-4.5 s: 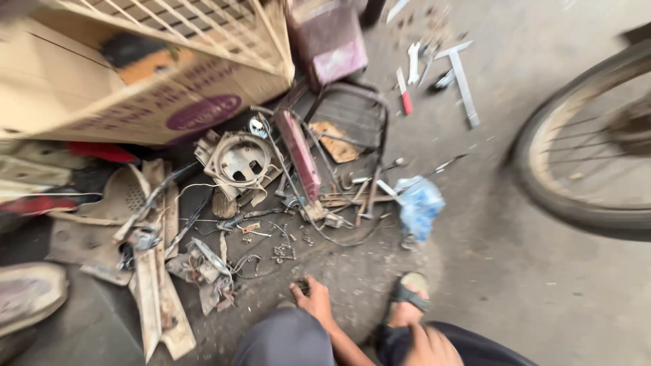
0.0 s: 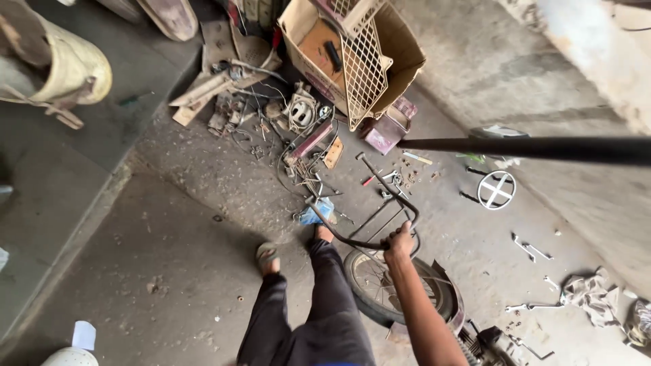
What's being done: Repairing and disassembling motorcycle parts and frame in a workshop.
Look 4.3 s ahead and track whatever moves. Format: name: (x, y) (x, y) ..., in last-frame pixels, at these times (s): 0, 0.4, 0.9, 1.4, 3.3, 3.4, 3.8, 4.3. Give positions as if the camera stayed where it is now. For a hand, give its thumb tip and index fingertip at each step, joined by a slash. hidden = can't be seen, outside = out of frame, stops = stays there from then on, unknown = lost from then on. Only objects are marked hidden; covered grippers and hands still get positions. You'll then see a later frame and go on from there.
black metal luggage rack: (374, 219) (354, 281) outside (288, 303) hidden hidden (286, 217) (278, 293)
long mounting bolts: hidden hidden hidden hidden (332, 169) (331, 172) (333, 194) (339, 288)
right hand: (410, 220)/(399, 230) (405, 299)/(388, 311) outside (359, 310)/(349, 324) (332, 171)/(330, 170) (333, 173)/(331, 172) (331, 206)/(330, 203) (344, 279)/(336, 291)

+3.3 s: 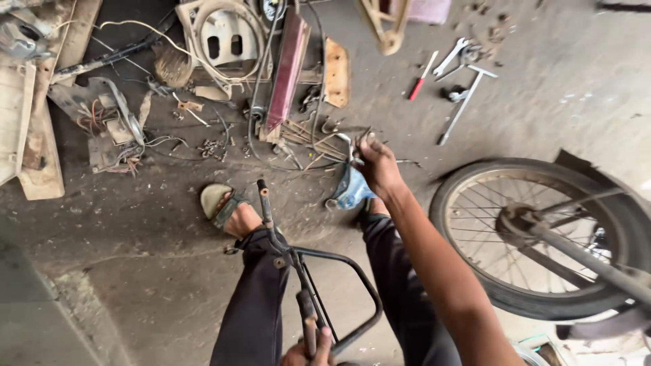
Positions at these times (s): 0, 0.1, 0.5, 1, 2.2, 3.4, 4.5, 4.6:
black metal luggage rack: hidden hidden (342, 312) outside outside outside outside outside
long mounting bolts: (362, 140) (369, 163) (425, 265) outside hidden hidden hidden hidden
right hand: (363, 146)/(358, 144) (374, 165)/(368, 161) (436, 301)/(425, 286) outside outside outside outside outside

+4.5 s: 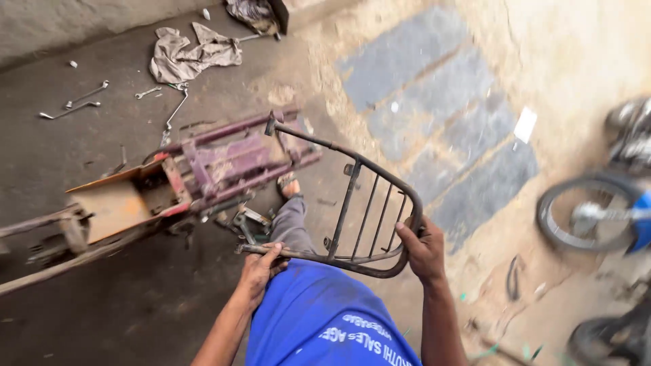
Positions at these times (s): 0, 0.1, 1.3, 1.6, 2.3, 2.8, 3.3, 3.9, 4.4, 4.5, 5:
black metal luggage rack: (361, 213) (364, 193) (349, 102) (343, 113) (320, 128) (323, 125) (319, 116) (322, 113) (311, 94) (313, 93) (315, 82)
left hand: (278, 243)/(284, 244) (285, 226)/(290, 228) (328, 171)/(328, 173) (316, 184)/(314, 187) (294, 181)/(290, 183) (299, 173)/(297, 176) (302, 175)/(298, 178) (307, 169)/(303, 179) (338, 72)/(341, 87) (340, 72)/(354, 89) (339, 60)/(352, 84)
right hand: (400, 223)/(404, 230) (400, 199)/(405, 205) (371, 67)/(380, 71) (364, 75)/(368, 80) (342, 103)/(350, 106) (341, 101)/(345, 106) (341, 83)/(346, 83) (343, 84)/(348, 86) (343, 73)/(345, 78) (348, 64)/(347, 72) (295, 48)/(292, 53)

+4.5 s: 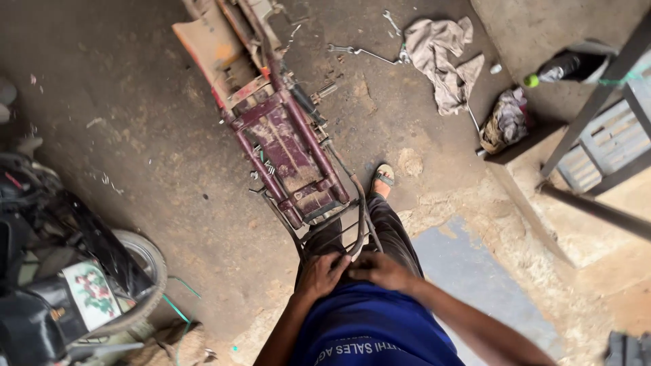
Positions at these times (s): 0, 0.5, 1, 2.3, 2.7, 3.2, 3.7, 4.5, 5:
black metal luggage rack: (328, 224) (335, 227) (318, 232) (321, 227) (325, 228) (331, 231) (338, 218) stops
long mounting bolts: hidden hidden (328, 226) hidden hidden hidden hidden (342, 142) (340, 144)
left hand: (346, 254)/(340, 266) (354, 254)/(338, 267) (332, 246)/(331, 241) (338, 258)/(333, 257) (333, 239)/(327, 233) (366, 218)/(352, 202) (375, 209)/(355, 193) (378, 206)/(354, 200) (375, 210)/(353, 200)
right hand: (357, 263)/(352, 260) (370, 202)/(363, 199) (334, 224)/(322, 210) (351, 197)/(350, 199) (356, 196)/(352, 196) (359, 199)/(354, 200) (362, 161)/(357, 159) (338, 141)/(343, 140) (339, 143)/(340, 142)

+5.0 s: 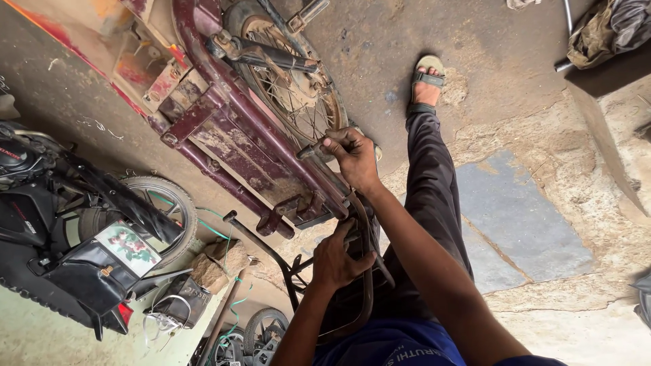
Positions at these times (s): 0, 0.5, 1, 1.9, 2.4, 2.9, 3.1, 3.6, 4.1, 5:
black metal luggage rack: (323, 266) (324, 268) (315, 267) (308, 263) stops
left hand: (376, 258)/(351, 222) (378, 261)/(353, 222) (374, 261)/(347, 224) (363, 261)/(344, 223) stops
right hand: (326, 144)/(328, 141) (325, 149)/(322, 145) (322, 145)/(320, 140) (316, 148)/(318, 146) (312, 147)/(318, 146) (311, 142)/(320, 146) (308, 147)/(320, 145) (308, 138)/(316, 149) (312, 137)/(321, 149) (319, 140)/(318, 138)

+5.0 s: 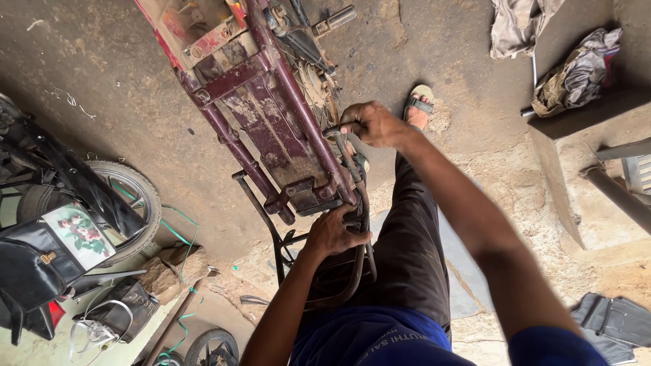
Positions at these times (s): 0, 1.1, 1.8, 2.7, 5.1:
black metal luggage rack: (319, 239) (319, 241) (312, 243) (334, 236) (271, 237)
long mounting bolts: (347, 125) (374, 128) (322, 231) hidden (228, 173)
left hand: (370, 242)/(351, 210) (372, 239)/(348, 206) (314, 215)/(326, 211) (249, 208)/(257, 202) (229, 174)/(229, 168)
right hand: (346, 125)/(343, 123) (363, 133)/(361, 129) (314, 237)/(317, 234) (363, 263)/(359, 233) unknown

